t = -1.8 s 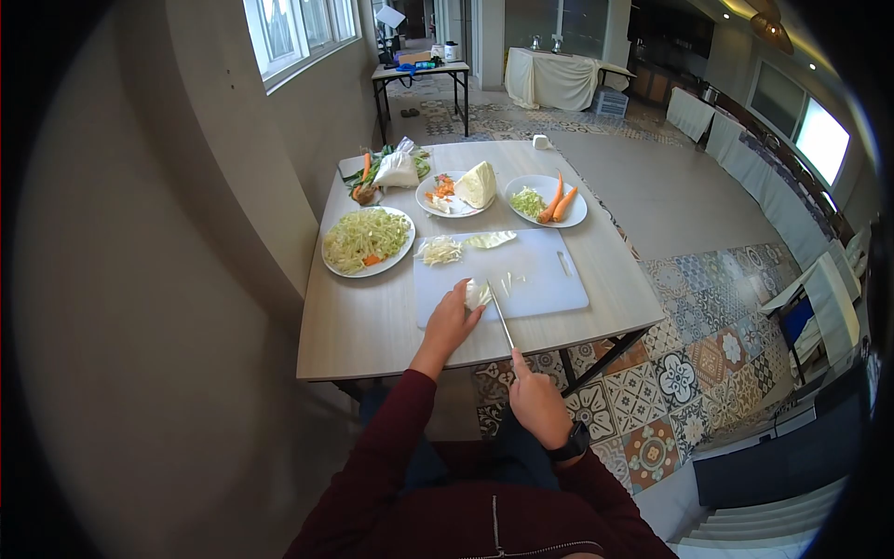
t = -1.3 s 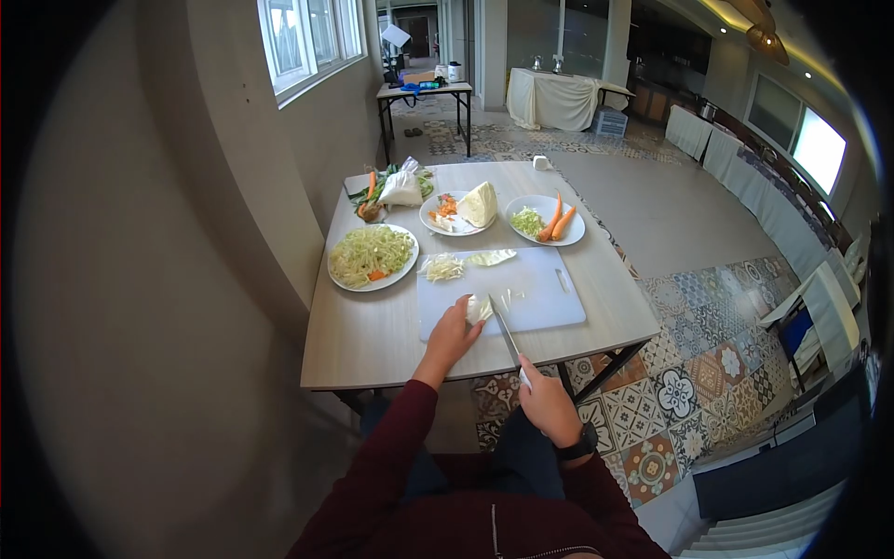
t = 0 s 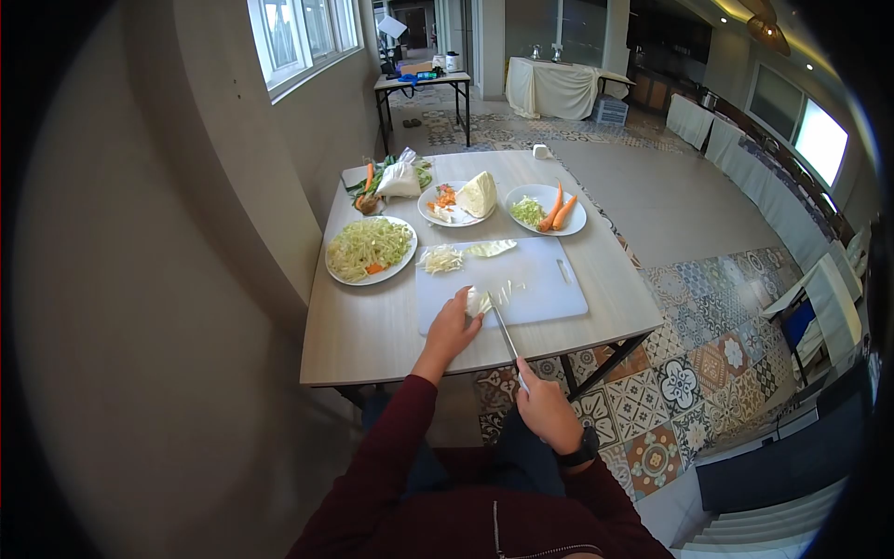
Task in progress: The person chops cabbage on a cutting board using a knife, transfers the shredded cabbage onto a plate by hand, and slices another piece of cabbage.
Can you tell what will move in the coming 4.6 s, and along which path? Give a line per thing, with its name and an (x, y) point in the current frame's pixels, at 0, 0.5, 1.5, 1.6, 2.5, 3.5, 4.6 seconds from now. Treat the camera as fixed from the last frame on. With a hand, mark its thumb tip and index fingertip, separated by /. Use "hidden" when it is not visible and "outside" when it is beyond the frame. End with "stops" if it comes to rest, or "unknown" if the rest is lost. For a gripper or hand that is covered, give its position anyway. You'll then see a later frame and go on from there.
right hand: (523, 389)/(522, 359) (516, 368)/(515, 340) (536, 386)/(536, 355) (536, 386)/(535, 355) (523, 393)/(522, 361) (515, 387)/(515, 359) (524, 379)/(523, 346)

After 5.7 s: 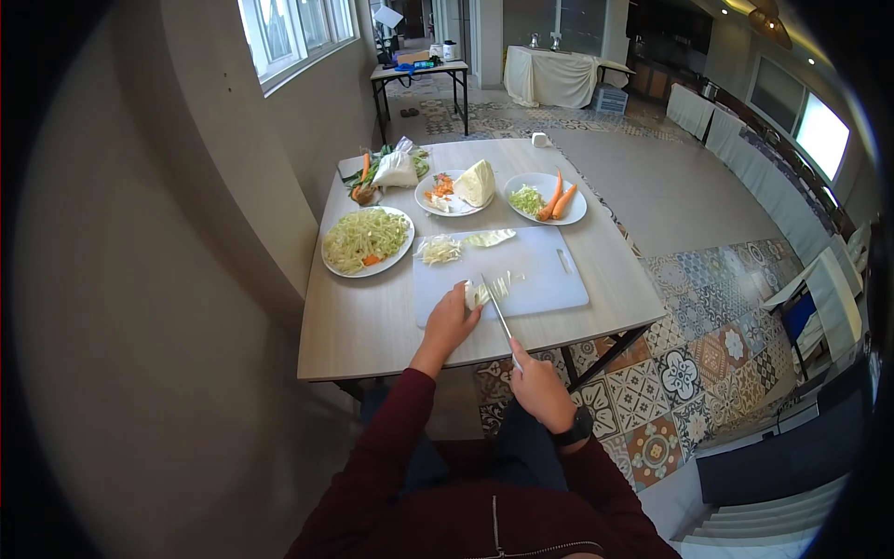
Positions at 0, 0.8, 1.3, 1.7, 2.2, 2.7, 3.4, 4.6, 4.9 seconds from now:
kitchen knife with white handle: (501, 320) (501, 321) (530, 308) (513, 319) (504, 326) (509, 335) (500, 327) (532, 325) (535, 331)
small pale cabbage piece: (475, 295) (472, 294) (475, 295) (474, 293) (473, 294) (475, 296) (473, 295) (448, 303) (448, 303)
left hand: (478, 308)/(466, 285) (480, 307)/(463, 281) (479, 307)/(463, 282) (479, 307)/(465, 283) (480, 307)/(465, 283) (477, 308)/(466, 283) (478, 308)/(466, 282) (514, 300)/(500, 281) (515, 292)/(504, 286)
right hand: (518, 370)/(515, 339) (524, 372)/(516, 340) (546, 357)/(546, 330) (533, 368)/(532, 337) (522, 374)/(521, 344) (525, 386)/(524, 354) (516, 377)/(513, 349) (546, 379)/(535, 350) (551, 385)/(539, 358)

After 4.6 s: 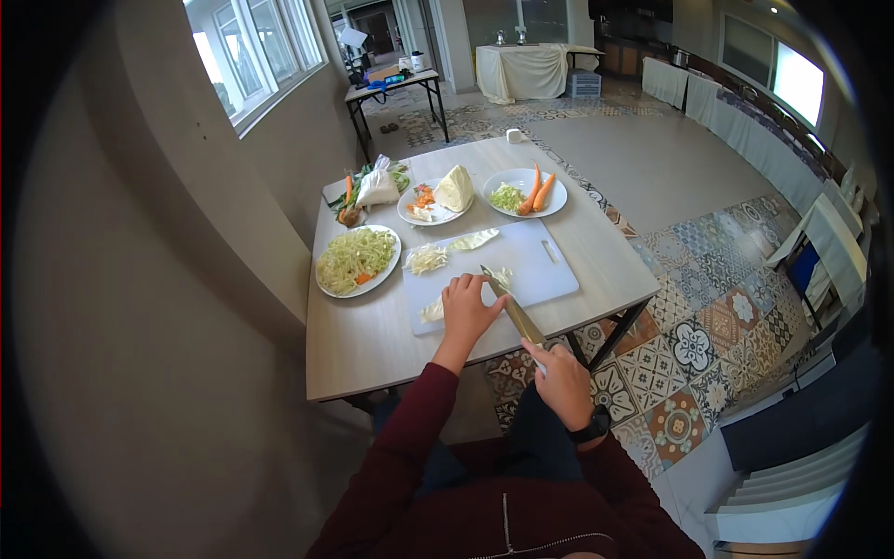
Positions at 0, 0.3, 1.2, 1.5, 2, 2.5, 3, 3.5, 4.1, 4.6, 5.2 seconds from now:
kitchen knife with white handle: (520, 319) (524, 324) (530, 336) (518, 334) (512, 329) (504, 335) (503, 333) (497, 331) (490, 326) (497, 335) (490, 323)
small pale cabbage piece: (436, 310) (436, 310) (443, 302) (450, 299) (466, 302) (465, 296) (462, 303) stops
left hand: (502, 297)/(485, 280) (503, 288)/(491, 284) (440, 307)/(425, 291) (451, 317)/(447, 306) (458, 320)/(454, 314) (473, 306)/(459, 284) (469, 314)/(457, 292) (469, 313)/(460, 294) (470, 311)/(468, 301) stops
right hand: (542, 369)/(527, 342) (548, 374)/(532, 350) (556, 392)/(555, 360) (545, 388)/(543, 355) (536, 381)/(530, 350) (522, 380)/(516, 351) (520, 378)/(516, 349) (514, 377)/(510, 349) (511, 376)/(506, 349) (517, 382)/(513, 356) (511, 367)/(505, 343)

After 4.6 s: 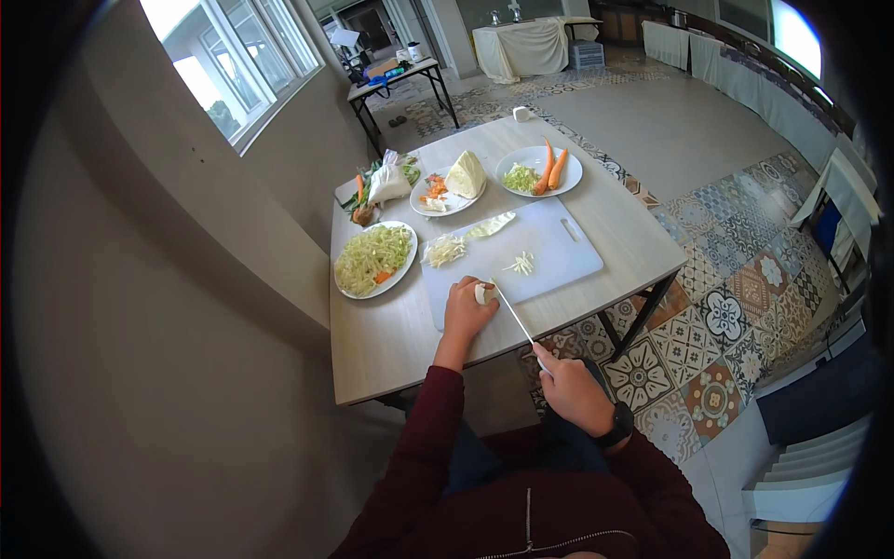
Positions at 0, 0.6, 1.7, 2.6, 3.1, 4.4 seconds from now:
right hand: (544, 373)/(539, 345) (537, 357)/(529, 331) (540, 360)/(534, 330) (537, 364)/(530, 337) (536, 350)/(529, 325) (546, 360)/(543, 331)

